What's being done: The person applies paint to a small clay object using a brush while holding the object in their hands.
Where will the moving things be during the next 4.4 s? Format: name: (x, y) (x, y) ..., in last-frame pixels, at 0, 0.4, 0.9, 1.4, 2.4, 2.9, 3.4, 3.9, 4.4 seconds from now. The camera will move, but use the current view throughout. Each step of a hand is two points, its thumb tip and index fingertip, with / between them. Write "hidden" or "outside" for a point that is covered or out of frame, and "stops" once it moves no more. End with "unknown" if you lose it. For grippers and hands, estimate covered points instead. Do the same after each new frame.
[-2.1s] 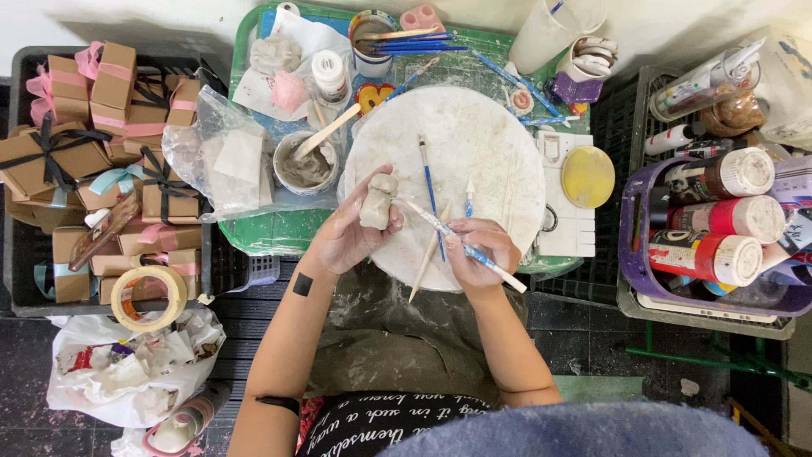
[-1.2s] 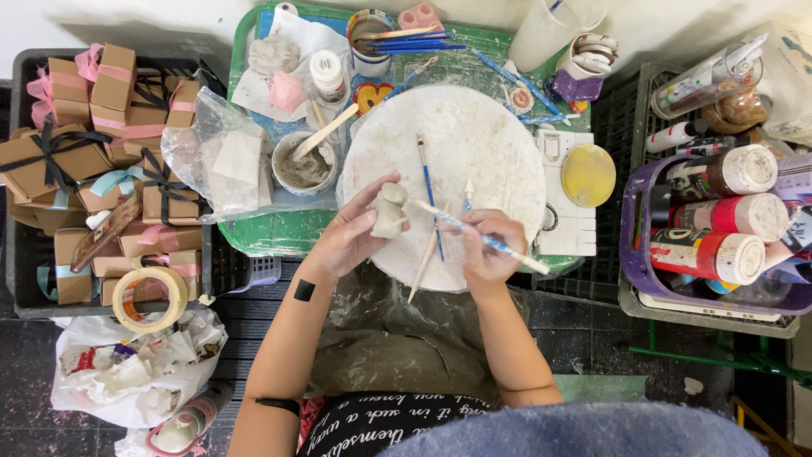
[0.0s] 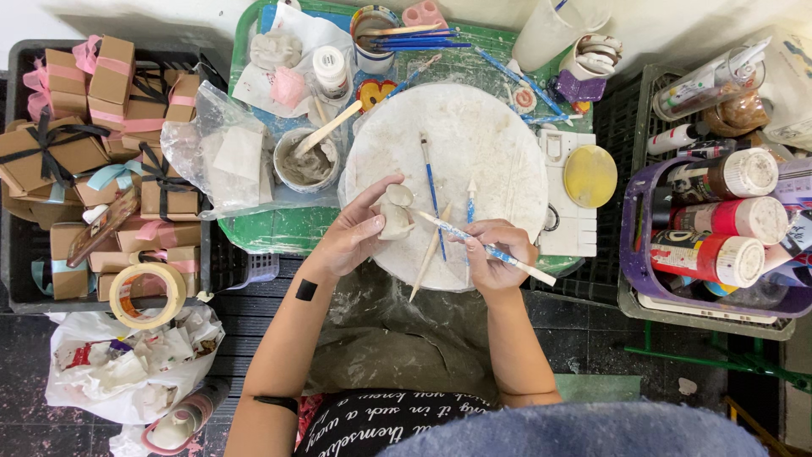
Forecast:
white and blue sculpting tool: (486, 248) (481, 249) (487, 250) (483, 249) (488, 245) (482, 247) (484, 251) (518, 240) (502, 226)
left hand: (382, 219)/(401, 177) (388, 224)/(404, 179) (389, 223)/(402, 180) (397, 229)/(405, 183) stops
right hand: (469, 236)/(483, 234) (463, 235)/(481, 237) (469, 238)/(484, 238) (464, 236)/(484, 237) (481, 243)/(493, 239) (475, 246)/(484, 242) (475, 250)/(486, 246) (510, 232)/(516, 229) (511, 200)/(493, 178)

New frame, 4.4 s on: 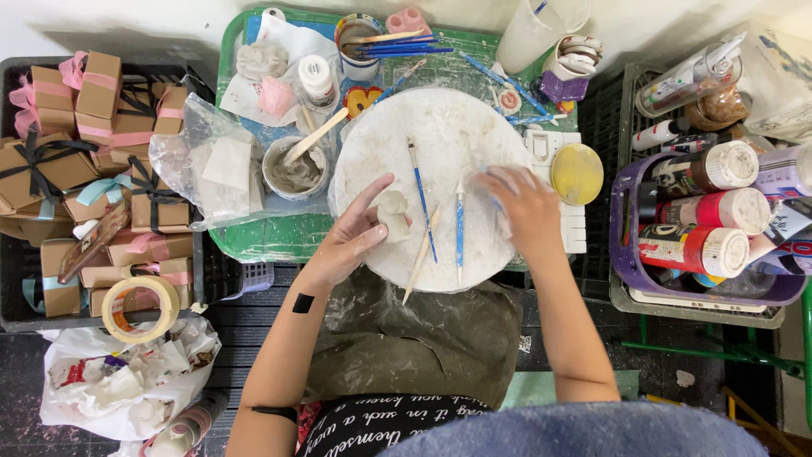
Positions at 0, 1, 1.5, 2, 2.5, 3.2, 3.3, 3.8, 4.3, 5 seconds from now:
small grey clay figure: (393, 216) (396, 213) (405, 230) (408, 233) (407, 233) (391, 218) (390, 219) (390, 220) (393, 222) (396, 224)
white and blue sculpting tool: (489, 220) (462, 190) stops
thin blue paintbrush: (422, 199) outside (419, 50) (330, 130) (412, 105) (487, 250) (479, 250) (488, 242) (482, 231) (493, 228)
left hand: (387, 229)/(393, 178) (385, 226)/(392, 177) (396, 246)/(407, 195) (397, 250)/(407, 200) (395, 247)/(409, 201) (380, 230)/(391, 186) (382, 232)/(391, 188) (379, 233)/(391, 189) (385, 237)/(393, 192) (385, 240)/(394, 196)
right hand: (500, 198)/(481, 178) outside (391, 58)/(398, 52) (300, 163)/(308, 149) (390, 105)/(396, 105) (481, 248)/(480, 243) (472, 248)/(471, 243) (490, 239)/(485, 235) (483, 225)/(477, 224) (494, 220)/(488, 222)

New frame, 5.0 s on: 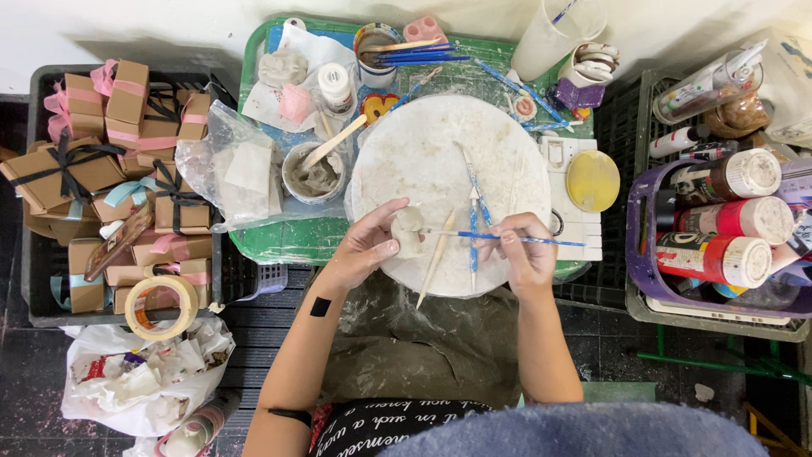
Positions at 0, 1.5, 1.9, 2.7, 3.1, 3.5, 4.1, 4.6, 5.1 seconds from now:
thin blue paintbrush: (505, 237) (499, 251) (501, 256) (490, 253) (497, 254) (498, 270) (491, 273) (486, 284) (504, 272)
right hand: (507, 230)/(500, 231) (498, 247)/(493, 242) (492, 250)/(489, 246) (484, 250)/(479, 247) (488, 247)/(485, 246) (488, 259)/(484, 258) (477, 264)/(478, 262) (472, 272)/(474, 269) (494, 260)/(487, 258)

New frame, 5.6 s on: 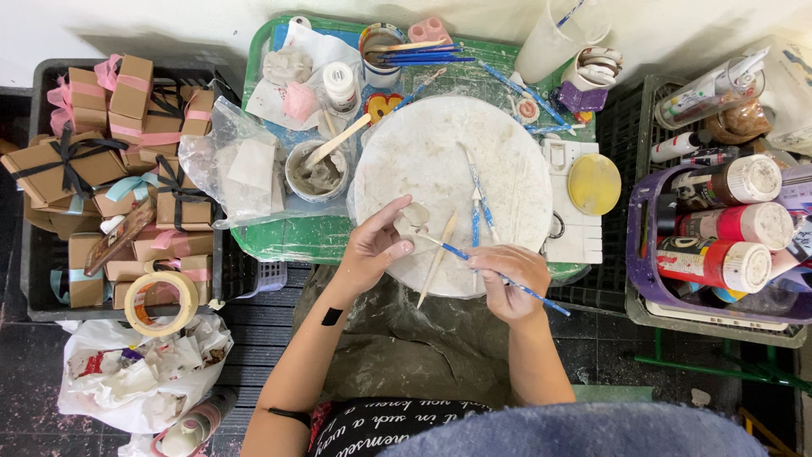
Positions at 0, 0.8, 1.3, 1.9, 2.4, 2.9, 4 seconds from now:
small grey clay figure: (412, 225) (413, 223) (418, 225) (415, 224) (412, 226) (383, 213) (386, 215)
thin blue paintbrush: (492, 273) (498, 276) (514, 285) (519, 246) (529, 236) (491, 247) (496, 257)
left hand: (411, 247)/(408, 202) (415, 249)/(410, 201) (427, 249)/(417, 201) (411, 241)/(410, 197) (405, 238)/(412, 196) (361, 204)/(402, 182) (368, 207)/(400, 186)
right hand: (480, 262)/(478, 260) (489, 261)/(486, 263) (507, 261)/(495, 262) (513, 239)/(502, 233) (532, 231)/(518, 227) (473, 236)/(478, 237) (470, 237)/(476, 235)

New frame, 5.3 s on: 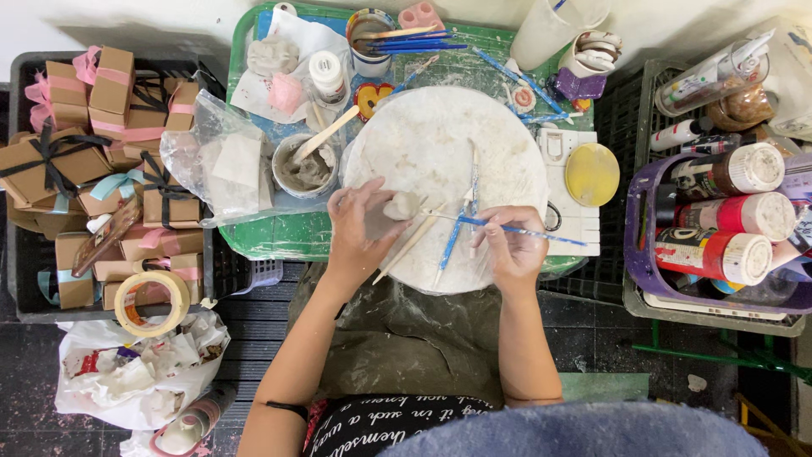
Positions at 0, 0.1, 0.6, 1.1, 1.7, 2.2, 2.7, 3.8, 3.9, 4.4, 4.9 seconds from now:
small grey clay figure: (401, 206) (402, 204) (402, 205) (406, 207) (410, 212) stops
thin blue paintbrush: (507, 228) (507, 227) (485, 236) (494, 227) (496, 245) (506, 242) (501, 234) (525, 225) (510, 237) (494, 241) (512, 225)
left hand: (408, 225)/(380, 180) (409, 226)/(383, 185) (412, 230)/(388, 199) (413, 232)/(392, 203) (416, 237)/(398, 208) (411, 235)/(398, 215) (411, 235)/(399, 216) (410, 233)/(394, 213) stops
right hand: (488, 225)/(498, 219) (489, 224)/(500, 220) (467, 231)/(479, 228) (476, 224)/(484, 221) (479, 240)/(482, 237) (490, 237)/(490, 233) (481, 228)/(480, 225) (509, 221)/(505, 217) (489, 231)/(483, 229) (476, 237)/(473, 234) (492, 218)/(487, 214)

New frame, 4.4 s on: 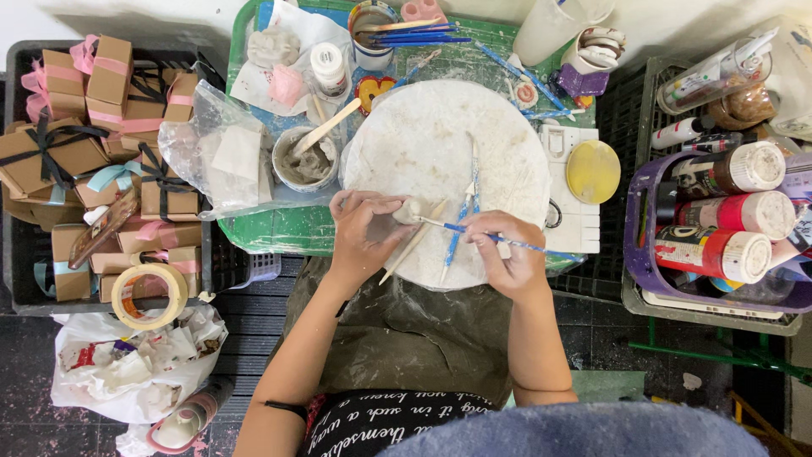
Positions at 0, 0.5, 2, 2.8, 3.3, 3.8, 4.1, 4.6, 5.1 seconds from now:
thin blue paintbrush: (497, 239) (516, 223) (488, 266) (501, 222) (510, 211) (559, 190) (647, 20) (592, 7) (439, 143)
right hand: (479, 235)/(477, 231) (496, 215)/(491, 212) (463, 249)/(476, 254) (487, 219)/(490, 215) (490, 206)/(494, 205) (540, 176)/(530, 180) (639, 1)/(656, 8) outside (442, 140)/(460, 140)

